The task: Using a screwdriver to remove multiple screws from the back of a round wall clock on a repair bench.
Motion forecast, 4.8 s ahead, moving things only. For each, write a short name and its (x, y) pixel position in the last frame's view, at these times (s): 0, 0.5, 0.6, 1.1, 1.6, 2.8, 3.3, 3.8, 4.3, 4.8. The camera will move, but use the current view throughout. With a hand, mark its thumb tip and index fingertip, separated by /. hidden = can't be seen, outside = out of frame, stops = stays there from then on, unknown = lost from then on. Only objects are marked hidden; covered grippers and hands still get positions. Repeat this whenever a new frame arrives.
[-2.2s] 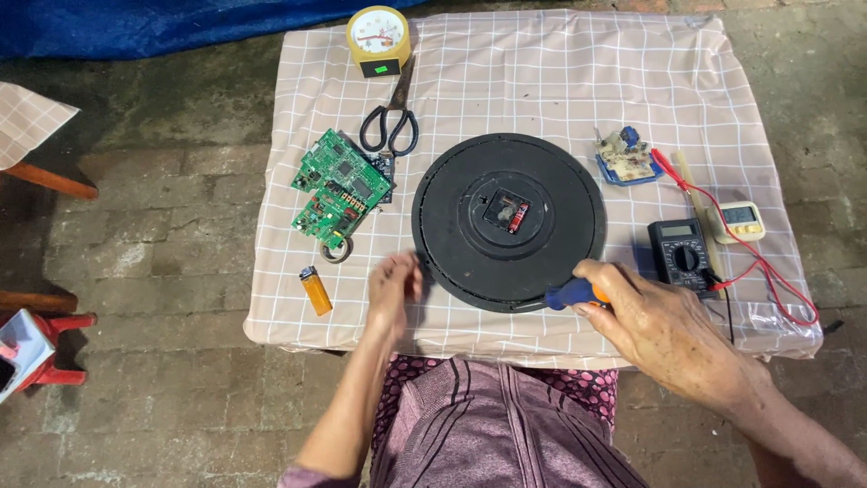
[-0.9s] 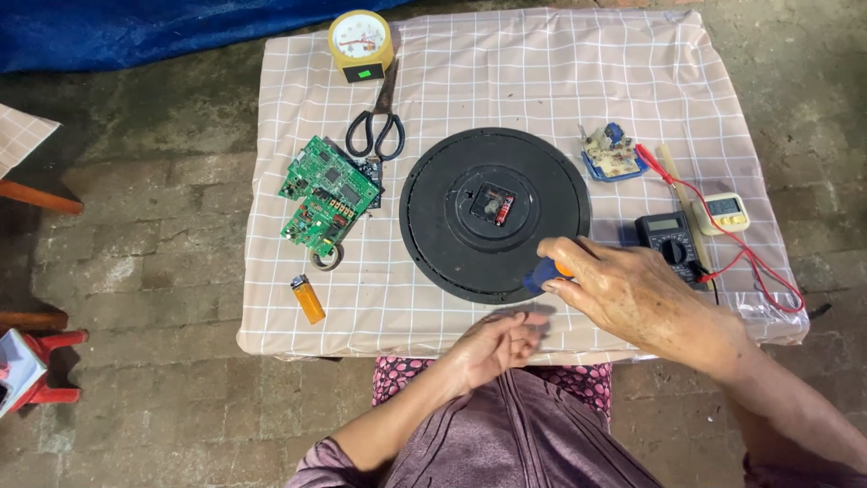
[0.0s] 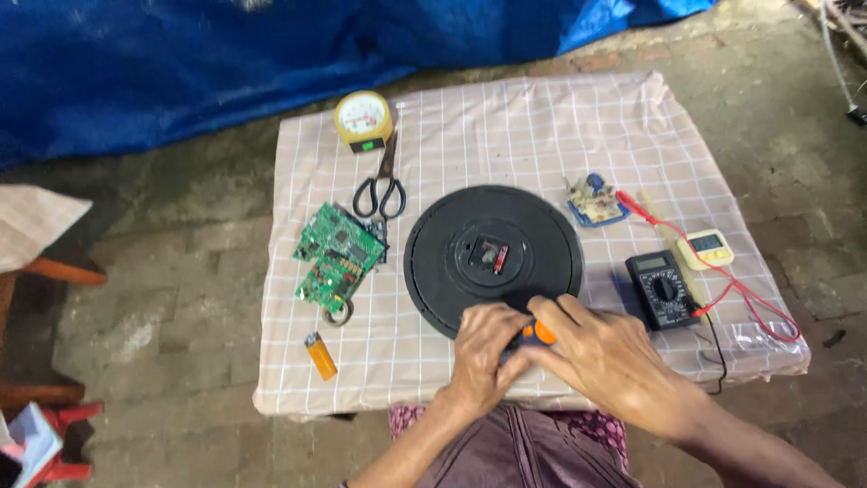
blue and orange screwdriver: (530, 333) (521, 351) (521, 351) (520, 353) (525, 335) (524, 347) (528, 338) (518, 364) (525, 350) (529, 344)
left hand: (532, 355)/(529, 321) (532, 359)/(531, 327) (535, 356)/(536, 338) (535, 368)/(537, 340) (530, 351)/(528, 331) (538, 355)/(535, 342) (535, 357)/(537, 343) (536, 378)/(540, 349) (542, 360)/(539, 342) (543, 354)/(540, 342)
right hand: (528, 351)/(537, 316) (537, 358)/(530, 339) (539, 357)/(522, 344) (534, 367)/(546, 356) (512, 350)/(550, 340) (510, 360)/(542, 340) (551, 359)/(520, 345) (527, 373)/(534, 353) (512, 369)/(545, 348) (560, 365)/(508, 350)

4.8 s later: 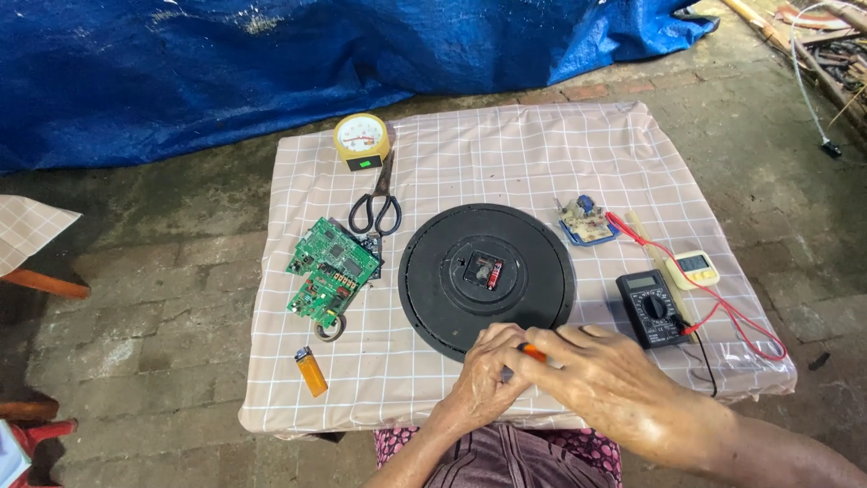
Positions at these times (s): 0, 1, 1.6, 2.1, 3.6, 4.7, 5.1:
right hand: (554, 372)/(502, 358) (518, 375)/(539, 354) (518, 379)/(547, 356) (530, 372)/(550, 354) (514, 349)/(533, 329) (531, 355)/(508, 329) (521, 362)/(509, 349)

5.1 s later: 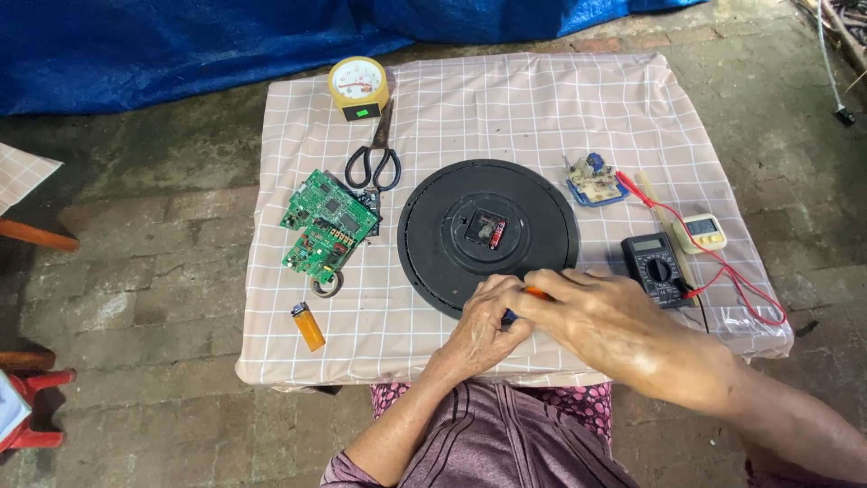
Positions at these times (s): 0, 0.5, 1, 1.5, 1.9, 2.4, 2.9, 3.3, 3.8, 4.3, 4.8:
blue and orange screwdriver: (520, 301) (488, 272) (361, 242) (387, 256) (408, 231) (401, 242) (394, 254) stops
left hand: (530, 319)/(529, 317) (502, 281)/(506, 269) (373, 247)/(364, 256) (386, 269)/(372, 267) (395, 248)/(385, 241) (402, 227)/(397, 222) (407, 216)/(397, 222) (403, 218)/(394, 219) (403, 232)/(392, 232) (394, 247)/(390, 243) (402, 260)/(393, 243)
right hand: (525, 319)/(513, 306) (548, 279)/(560, 238) (577, 270)/(578, 268) (567, 259)/(576, 252) (563, 249)/(576, 244) (565, 248)/(576, 242) (563, 250)/(574, 243) (563, 248)/(575, 242) (563, 246)/(573, 241) (563, 260)/(575, 256) (563, 261)/(575, 255)

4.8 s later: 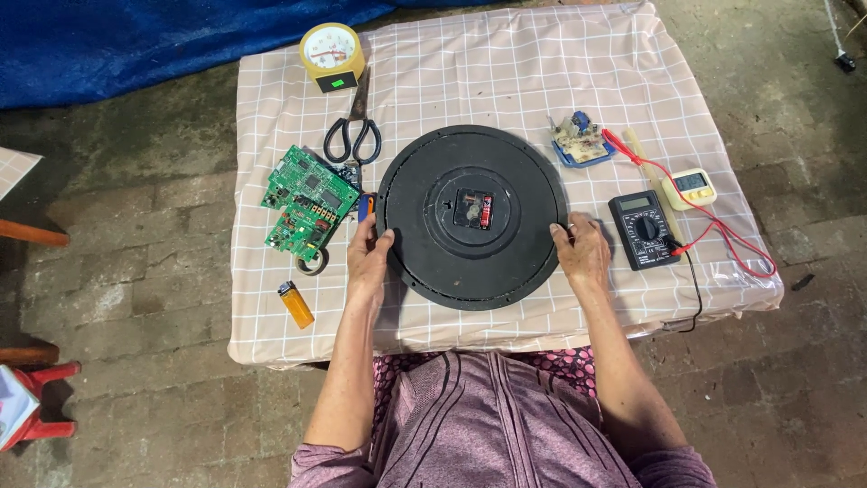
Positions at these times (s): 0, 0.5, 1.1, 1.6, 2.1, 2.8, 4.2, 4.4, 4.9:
left hand: (390, 233)/(380, 217) (387, 230)/(374, 214) (387, 240)/(377, 222) (387, 234)/(379, 213) (381, 226)/(374, 211) (389, 231)/(371, 201) (389, 236)/(386, 221) (388, 234)/(387, 220) (390, 235)/(379, 214)
right hand: (556, 226)/(568, 220) (561, 221)/(568, 219) (557, 241)/(563, 259) (567, 231)/(570, 249) (551, 229)/(564, 227) (564, 230)/(562, 229) (554, 182)/(559, 178) (555, 183)/(560, 178) (558, 179)/(567, 183)

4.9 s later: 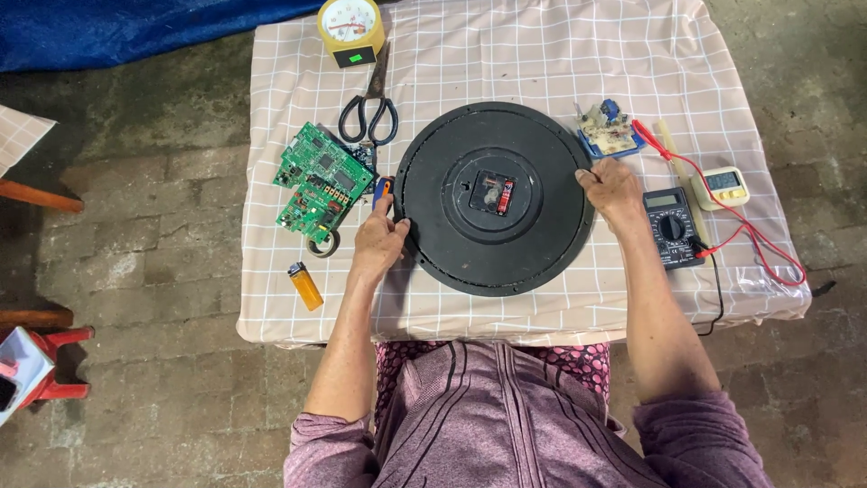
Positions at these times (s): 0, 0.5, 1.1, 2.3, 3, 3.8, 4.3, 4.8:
left hand: (404, 221)/(393, 199) (401, 242)/(384, 219) (397, 225)/(391, 213) (403, 217)/(400, 212) (400, 219)/(390, 210) (416, 241)/(402, 221) (508, 286)/(503, 273) (512, 276)/(505, 279)
right hand: (582, 171)/(592, 176) (575, 174)/(587, 181) (580, 173)/(587, 180) (581, 175)/(591, 173) (581, 176)/(590, 188) (574, 182)/(581, 190) stops

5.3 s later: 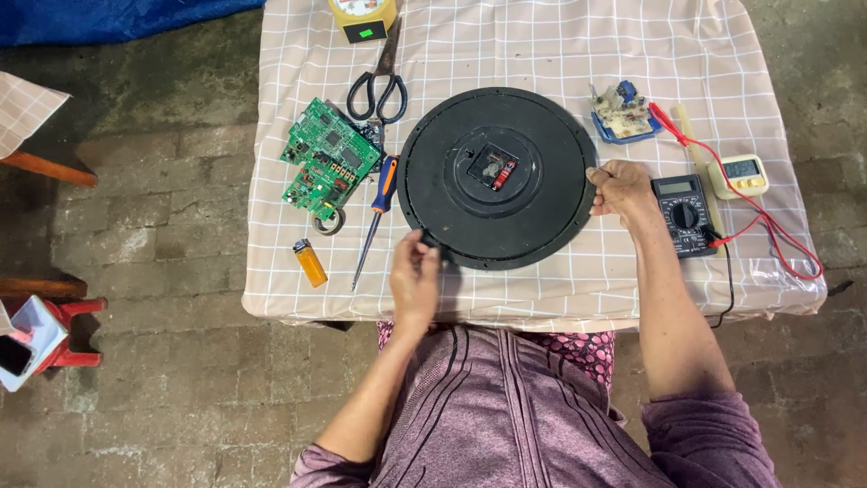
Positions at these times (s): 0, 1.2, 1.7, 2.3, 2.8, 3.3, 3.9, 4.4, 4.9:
left hand: (435, 255)/(424, 236) (407, 221)/(400, 201) (419, 224)/(405, 199) (416, 218)/(405, 199) (410, 214)/(411, 202) (405, 217)/(412, 208) (401, 214)/(411, 204) stops
right hand: (591, 170)/(591, 180) (589, 170)/(591, 180) (594, 168)/(595, 178) (599, 167)/(598, 176) (601, 170)/(603, 177) (596, 235)/(593, 234) (573, 235)/(569, 254) (573, 234)/(573, 259) (557, 235)/(564, 243)

